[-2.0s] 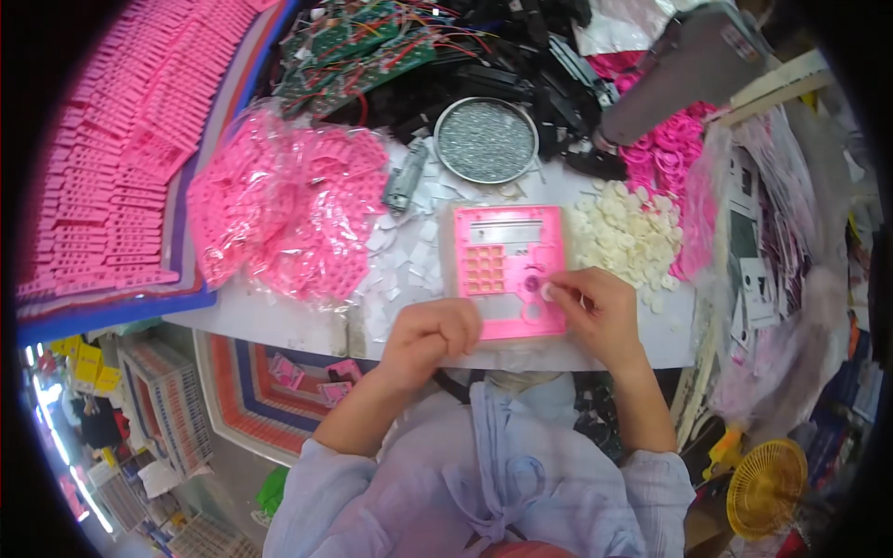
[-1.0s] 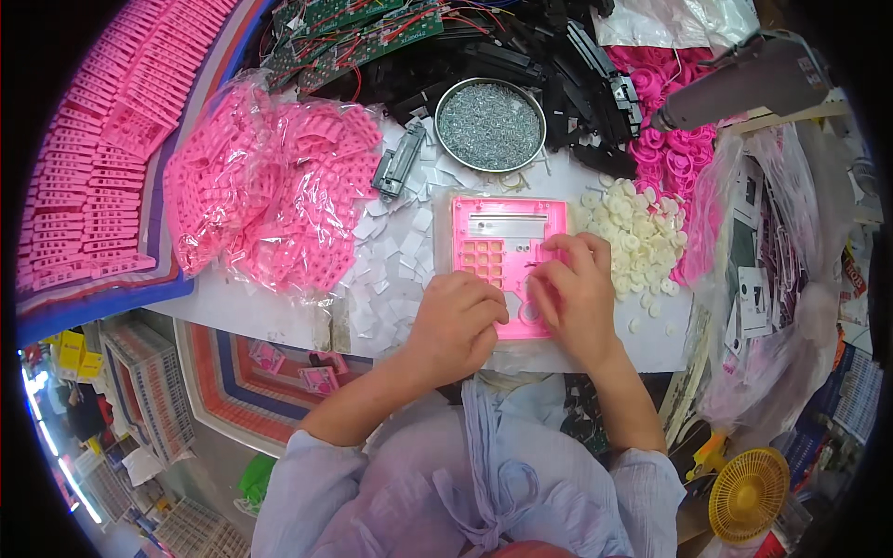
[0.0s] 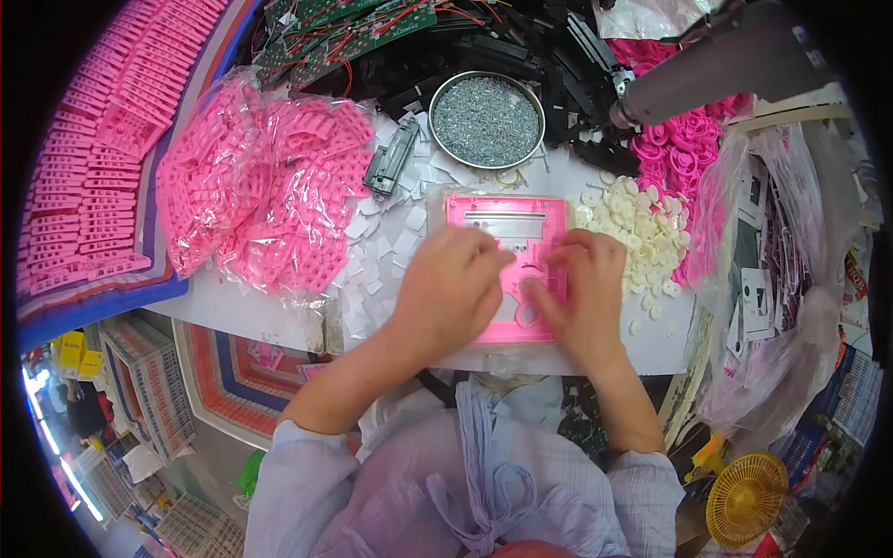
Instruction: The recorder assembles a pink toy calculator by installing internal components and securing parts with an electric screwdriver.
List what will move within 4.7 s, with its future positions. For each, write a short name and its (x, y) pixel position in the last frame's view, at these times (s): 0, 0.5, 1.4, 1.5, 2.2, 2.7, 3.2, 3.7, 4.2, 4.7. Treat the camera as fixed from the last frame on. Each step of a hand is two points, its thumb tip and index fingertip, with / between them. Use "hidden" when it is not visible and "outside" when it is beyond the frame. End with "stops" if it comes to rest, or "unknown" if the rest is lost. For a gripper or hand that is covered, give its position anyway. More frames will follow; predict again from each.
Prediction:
gray electric screwdriver: (719, 64) (698, 54) (720, 188) (687, 154) (737, 211) (752, 296) (748, 284) (743, 284) (739, 277) (726, 286)
left hand: (492, 277)/(510, 257) (502, 127)/(494, 121) (510, 150)/(500, 112) (566, 171)/(547, 82) (603, 264)/(613, 167) (507, 327)/(525, 294) (499, 319)/(524, 293) stops
right hand: (546, 277)/(562, 258) (687, 65)/(667, 25) (642, 182)/(653, 153) (611, 160)/(631, 137) (644, 203)/(663, 174) (679, 285)/(695, 239) (682, 276)/(693, 226) (677, 279)/(689, 225) (663, 277)/(676, 220) (659, 293)/(662, 235)

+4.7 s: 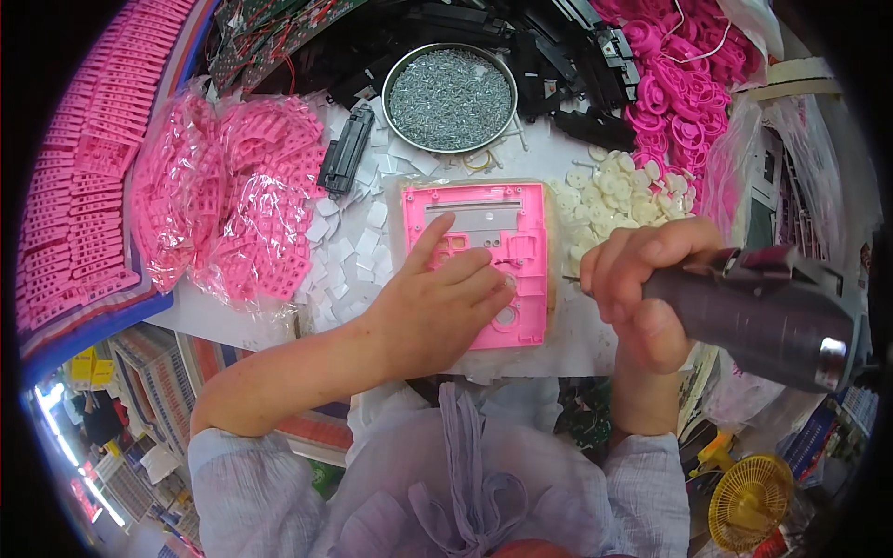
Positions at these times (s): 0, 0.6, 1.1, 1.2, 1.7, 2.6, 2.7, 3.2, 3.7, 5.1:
gray electric screwdriver: (739, 310) (669, 324) (677, 324) (686, 323) (695, 336) (749, 187) (753, 153) outside stops
left hand: (476, 319)/(506, 293) (483, 317)/(502, 297) (480, 319)/(497, 296) (479, 318)/(490, 298) (460, 323)/(498, 297) (489, 336)/(505, 293) (487, 334)/(504, 293) (485, 331)/(501, 293) (479, 328)/(498, 297) (474, 325)/(485, 305)
right hand: (647, 318)/(657, 234) (576, 340)/(584, 275) (585, 332)/(591, 269) (586, 328)/(596, 264) (595, 340)/(606, 272) (623, 191)/(653, 113) (616, 179)/(670, 81) (521, 284)/(528, 274) (517, 282)/(527, 280) (533, 321)/(512, 283)

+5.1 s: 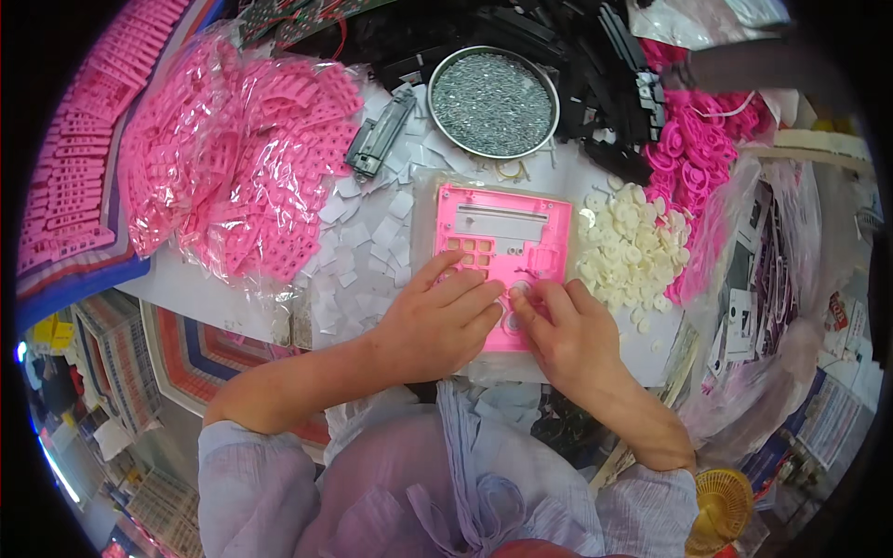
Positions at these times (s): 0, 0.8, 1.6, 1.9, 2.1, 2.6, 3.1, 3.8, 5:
gray electric screwdriver: (756, 64) (751, 151) (785, 105) (785, 105) (785, 105) (785, 105) (785, 105) (670, 270) (659, 250)
small white plastic disc: (519, 292) (510, 290) (527, 287) (534, 286) (535, 291) (553, 302) (512, 344) hidden hidden
left hand: (480, 328)/(496, 309) (468, 326)/(492, 310) (475, 335)/(490, 321) (475, 336)/(487, 320) (476, 335)/(488, 320) (502, 342)/(513, 298) (511, 361)/(510, 348) (484, 364)/(500, 342) (498, 364)/(505, 338)
right hand: (536, 329)/(521, 291) (790, 163)/(798, 93) (528, 287)/(540, 286) (541, 286)/(551, 280) (542, 288)/(557, 284) (561, 302)/(573, 304) (524, 340)/(530, 338) (564, 284)/(573, 259) (543, 271)/(551, 263)

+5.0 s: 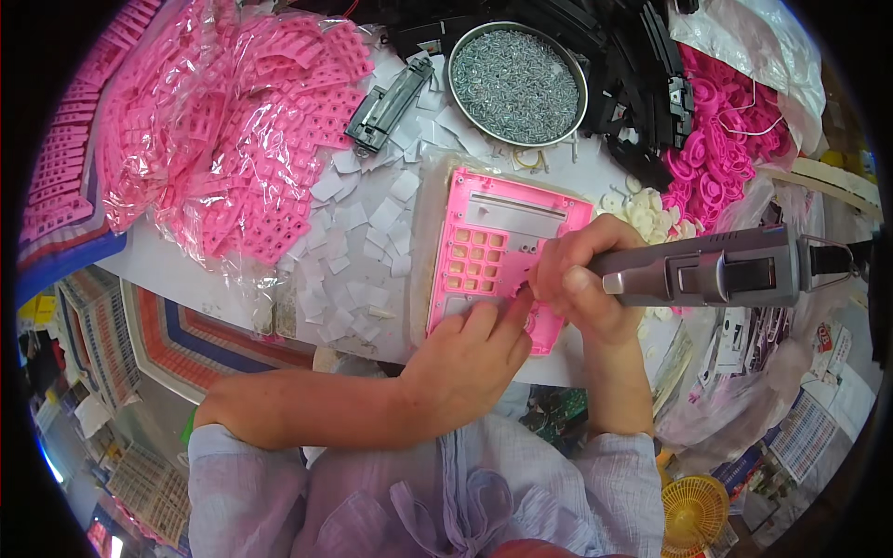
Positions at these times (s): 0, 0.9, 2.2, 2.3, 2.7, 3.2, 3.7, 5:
gray electric screwdriver: (691, 272) (693, 278) (817, 108) stops
small white plastic disc: hidden hidden (528, 329) (537, 321) (524, 292) stops
left hand: (497, 364)/(506, 338) (495, 364)/(506, 337) (497, 355)/(500, 323) (494, 348)/(496, 314) (477, 335)/(482, 309) (488, 333)/(491, 320) (492, 344)/(518, 315) (466, 313)/(507, 294)
right hand: (564, 277)/(572, 267) (569, 279)/(583, 273) (542, 331)/(549, 324) (547, 320)/(555, 314) (539, 295)/(548, 293) (538, 300)/(546, 294) (592, 303)/(603, 287) (540, 340)/(531, 301)

